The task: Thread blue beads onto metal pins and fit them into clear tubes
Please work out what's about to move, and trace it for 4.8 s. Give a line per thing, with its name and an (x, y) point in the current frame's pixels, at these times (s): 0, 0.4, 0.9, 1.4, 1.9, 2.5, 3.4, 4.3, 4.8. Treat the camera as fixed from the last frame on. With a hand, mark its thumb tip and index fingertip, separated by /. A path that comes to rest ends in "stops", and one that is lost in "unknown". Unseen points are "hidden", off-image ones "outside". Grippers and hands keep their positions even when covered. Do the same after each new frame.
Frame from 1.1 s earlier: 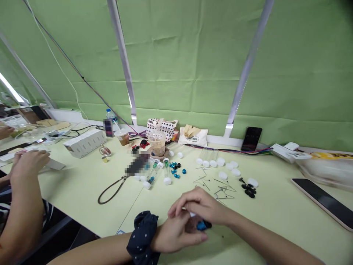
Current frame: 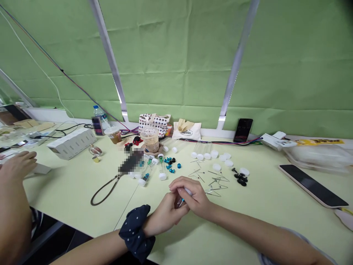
clear capped tube with blue bead: (183, 199) (154, 165) (161, 166) (162, 161) stops
empty clear tube with white cap: (201, 152) (201, 152) (201, 152) (203, 152) (195, 162) (194, 150) stops
bunch of blue and dark beads: (171, 164) (171, 164) (171, 164) (171, 164) (171, 164) (171, 164) (177, 159) (177, 166) (198, 175)
left hand: (190, 205)/(187, 207) (161, 174)/(161, 163) (164, 170)/(163, 162) (174, 174)/(176, 173) (180, 169)/(183, 168) (191, 169)/(189, 161) (175, 164)/(171, 157) (174, 160)/(171, 154) (188, 164)/(191, 159)
right hand: (180, 189)/(172, 192) (201, 148)/(198, 147) (209, 158)/(206, 153) (206, 156)/(204, 153) (199, 178)/(196, 176) (210, 173)/(208, 173) (199, 180)/(197, 171) (175, 171)/(176, 166) (204, 166)/(198, 164)

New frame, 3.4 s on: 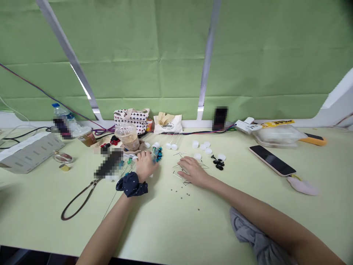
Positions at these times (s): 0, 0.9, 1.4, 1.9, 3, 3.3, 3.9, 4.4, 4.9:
bunch of blue and dark beads: (158, 155) (157, 162) (177, 168) stops
thin metal pin: hidden hidden hidden (188, 165) (188, 157) (183, 161) (184, 160) (184, 161) (181, 162)
left hand: (156, 161)/(152, 153) (154, 156)/(151, 151) (168, 159)/(171, 154) (176, 172)/(175, 169) (175, 167)/(175, 162) (178, 169)/(181, 162) (178, 168)/(180, 162) (178, 169)/(181, 163) (181, 171)/(184, 168)
right hand: (180, 172)/(178, 164) (157, 168)/(157, 162) (183, 158)/(178, 158) (190, 165)/(189, 167) (190, 157)/(191, 159) (188, 160)/(188, 161) (189, 158)/(190, 160) (189, 158)/(190, 159) (187, 162)/(183, 164)

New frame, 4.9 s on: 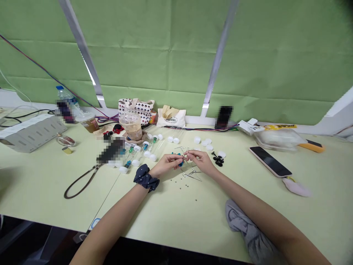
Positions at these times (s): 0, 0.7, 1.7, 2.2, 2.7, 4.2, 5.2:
shiny blue bead: (181, 158) (173, 154) stops
thin metal pin: (184, 155) (171, 146) stops
left hand: (183, 162)/(186, 160) (172, 151)/(174, 149) stops
right hand: (189, 155)/(185, 156) (191, 174)/(191, 173) (181, 167)/(176, 165) (184, 173)/(182, 176) (191, 179)/(184, 182) (192, 182)/(187, 188) (190, 182)/(186, 187)

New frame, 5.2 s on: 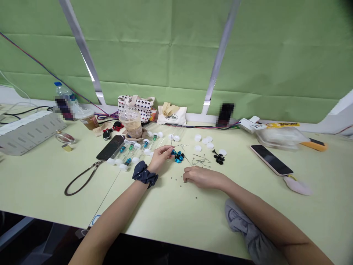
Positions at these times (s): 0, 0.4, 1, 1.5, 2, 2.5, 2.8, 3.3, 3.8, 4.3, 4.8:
shiny blue bead: (173, 152) (174, 151) (178, 155) (180, 157) (181, 156) (182, 158) stops
thin metal pin: (172, 144) (173, 144) (176, 148) (180, 149) stops
left hand: (172, 149)/(174, 148) (172, 149)/(176, 147) (179, 157)/(180, 152) (183, 161)/(180, 157) (183, 160)/(180, 157) (184, 163)/(180, 159) stops
right hand: (190, 179)/(186, 185) (190, 173)/(185, 178) (190, 155)/(185, 156) (187, 156)/(182, 158) (188, 156)/(183, 158) (188, 157)/(187, 161) stops

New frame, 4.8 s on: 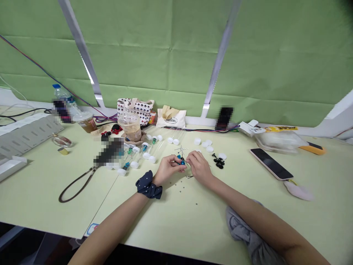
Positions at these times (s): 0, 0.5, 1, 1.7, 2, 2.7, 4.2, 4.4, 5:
shiny blue bead: (183, 163) (183, 162) (182, 162) (182, 161) (183, 162) (183, 162) (181, 160) (180, 160) (170, 152)
thin metal pin: (182, 155) (183, 154) (181, 154) (182, 153) (183, 153) (183, 154) (180, 155) (179, 156) (167, 152)
left hand: (186, 167)/(181, 164) (186, 168)/(181, 165) (185, 166)/(180, 163) (185, 166)/(181, 163) (186, 168)/(181, 164) (186, 167)/(182, 163) (184, 165)/(185, 161) (184, 165)/(185, 162) (175, 154)/(174, 153)
right hand: (190, 159)/(187, 163) (189, 160)/(188, 164) (190, 160)/(187, 162) (190, 160)/(189, 163) (190, 159)/(189, 163) (189, 162)/(186, 162) (190, 160)/(188, 161) (189, 159)/(188, 162) (186, 167)/(185, 169)

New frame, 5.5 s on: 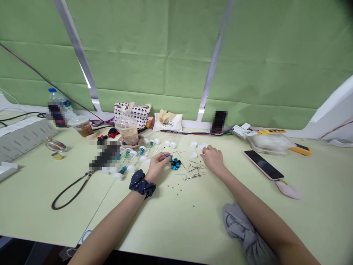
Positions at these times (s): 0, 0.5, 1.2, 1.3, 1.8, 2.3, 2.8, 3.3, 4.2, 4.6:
shiny blue bead: (169, 157) (173, 158) (175, 159) (177, 161) (178, 163) stops
thin metal pin: (165, 156) (167, 156) (169, 159) (170, 160) stops
small black fitting: hidden (207, 153) (199, 153) (190, 154) (182, 162) stops
left hand: (171, 157)/(171, 155) (172, 160)/(171, 156) (172, 160)/(173, 158) (174, 162)/(174, 160) (175, 163)/(175, 162) stops
right hand: (202, 155)/(203, 154) (212, 156)/(207, 157) (199, 153)/(199, 152) (192, 155)/(191, 153) (183, 166)/(182, 163) (184, 162)/(182, 160) (184, 159)/(180, 163) (183, 163)/(181, 165) (185, 158)/(182, 161) (184, 159)/(185, 168)

